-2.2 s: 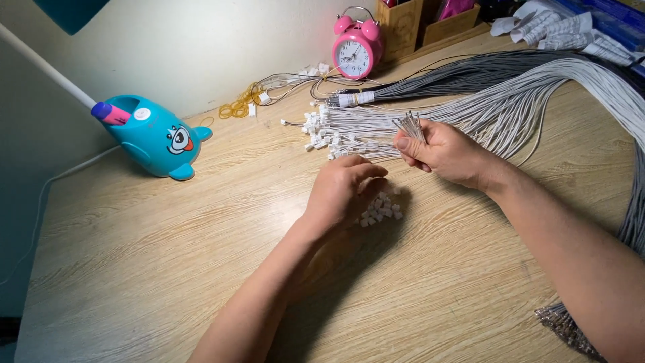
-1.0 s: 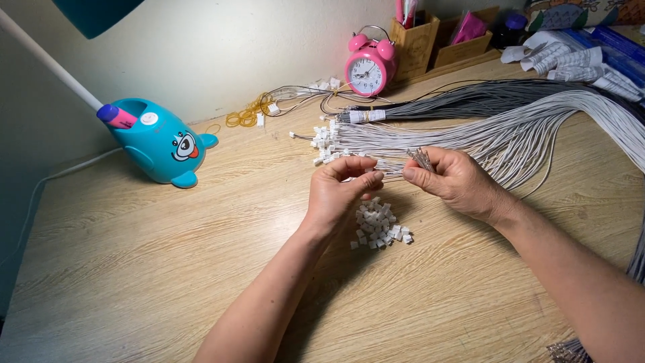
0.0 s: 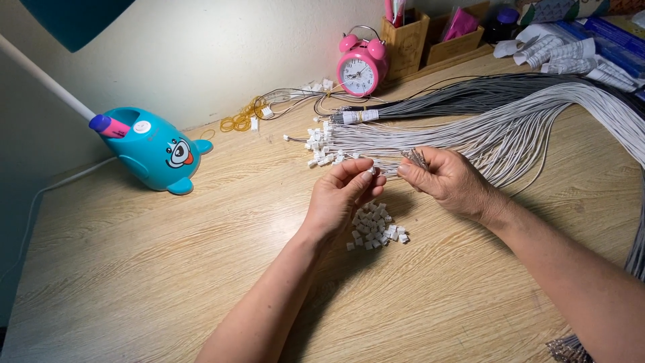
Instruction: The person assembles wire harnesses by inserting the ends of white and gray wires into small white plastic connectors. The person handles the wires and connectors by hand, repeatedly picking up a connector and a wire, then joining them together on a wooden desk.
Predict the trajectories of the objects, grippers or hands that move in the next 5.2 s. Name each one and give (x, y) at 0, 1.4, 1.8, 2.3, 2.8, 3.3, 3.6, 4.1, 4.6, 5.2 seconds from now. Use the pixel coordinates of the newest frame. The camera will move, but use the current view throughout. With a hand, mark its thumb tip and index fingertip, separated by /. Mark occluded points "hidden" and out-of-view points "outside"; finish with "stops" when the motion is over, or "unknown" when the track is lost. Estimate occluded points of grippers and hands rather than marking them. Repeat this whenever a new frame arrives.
bunch of white and gray wires with metal tips: (415, 158) (413, 163) (414, 169) (415, 167) (414, 166) (417, 170) (417, 171) (412, 173) (411, 173) (411, 165)
left hand: (370, 173)/(371, 162) (374, 178)/(373, 167) (374, 178)/(373, 168) (376, 179)/(373, 169) (376, 179)/(374, 169) (373, 179)/(372, 168) (375, 179)/(374, 169) (380, 178)/(378, 168) (381, 176)/(380, 166) (339, 166)/(343, 160)
right hand: (399, 166)/(415, 187) (399, 170)/(417, 183) (400, 174)/(415, 183) (400, 174)/(413, 182) (400, 171)/(413, 179) (400, 172)/(414, 182) (399, 172)/(413, 183) (397, 179)/(397, 177) (397, 179)/(395, 174) (389, 175)/(393, 183)

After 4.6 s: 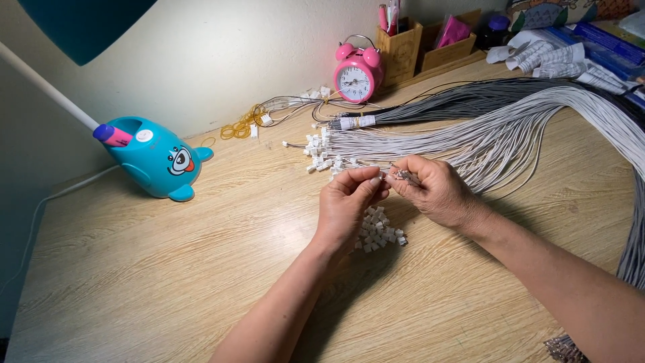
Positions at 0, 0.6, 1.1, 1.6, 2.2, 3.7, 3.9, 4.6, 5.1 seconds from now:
bunch of white and gray wires with metal tips: (407, 176) (406, 169) (404, 171) (409, 169) (415, 166) (412, 171) (411, 173) stops
left hand: (377, 180)/(377, 170) (337, 171)/(340, 165) (379, 173)/(378, 167) (371, 177)/(370, 183) (380, 205)/(369, 197) (365, 171)/(370, 166) (364, 172)/(369, 167) (367, 174)/(371, 168) (374, 174)/(374, 168)

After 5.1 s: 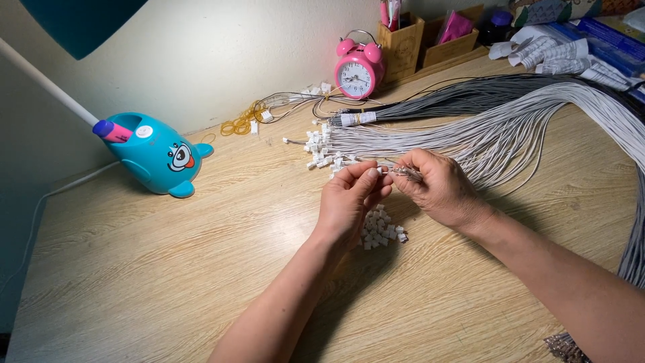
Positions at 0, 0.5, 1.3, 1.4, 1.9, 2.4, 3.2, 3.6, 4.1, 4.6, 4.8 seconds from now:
left hand: (374, 170)/(375, 164) (372, 164)/(372, 157) (374, 162)/(374, 158) (372, 164)/(373, 164) (361, 198)/(363, 191) (368, 206)/(368, 200) (368, 175)/(372, 163) (370, 178)/(368, 166) stops
right hand: (393, 174)/(397, 170) (393, 166)/(392, 168) (389, 174)/(392, 185) (391, 175)/(391, 166) (394, 174)/(394, 173) (395, 175)/(393, 174) (395, 175)/(394, 180) (396, 174)/(396, 179) stops

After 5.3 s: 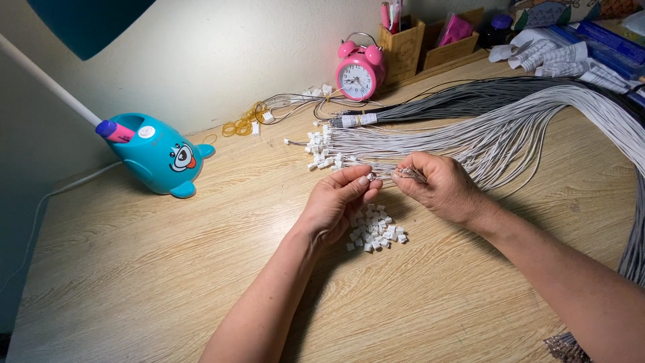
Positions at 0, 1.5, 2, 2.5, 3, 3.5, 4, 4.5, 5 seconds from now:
small white plastic connector: (370, 176) (378, 178) (383, 178) hidden hidden hidden hidden hidden hidden
left hand: (368, 180)/(370, 169) (376, 181)/(375, 170) (379, 180)/(377, 171) (354, 169)/(359, 160) (374, 173)/(372, 164) (374, 187)/(376, 183) (376, 205)/(374, 203) (378, 180)/(376, 177) (371, 177)/(368, 165)
right hand: (400, 181)/(399, 176) (394, 183)/(399, 180) (391, 179)/(393, 178) (387, 176)/(391, 174) (384, 175)/(390, 179) (389, 176)/(390, 170) (389, 177)/(388, 170) (396, 175)/(392, 174) (394, 173)/(389, 171)

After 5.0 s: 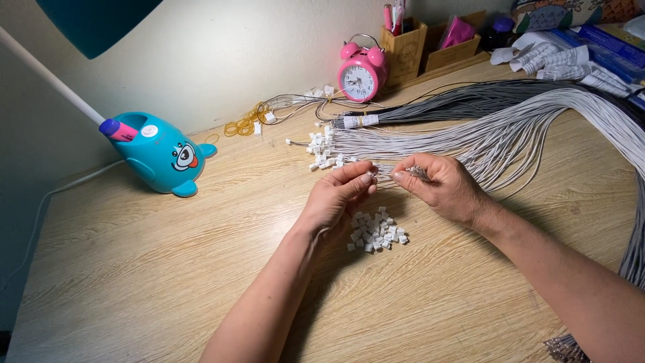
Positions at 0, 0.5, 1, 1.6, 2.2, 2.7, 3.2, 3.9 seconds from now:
left hand: (372, 177)/(369, 165) (371, 180)/(372, 168) (373, 181)/(373, 169) (375, 179)/(372, 168) (379, 179)/(376, 168) (378, 180)/(377, 169) (347, 181)/(352, 173) (379, 207)/(386, 207)
right hand: (395, 174)/(391, 172) (399, 182)/(399, 182) (400, 181)/(403, 182) (399, 185)/(400, 182) (394, 181)/(396, 181) (391, 185)/(392, 179) (392, 175)/(386, 173) (391, 195)/(398, 199)

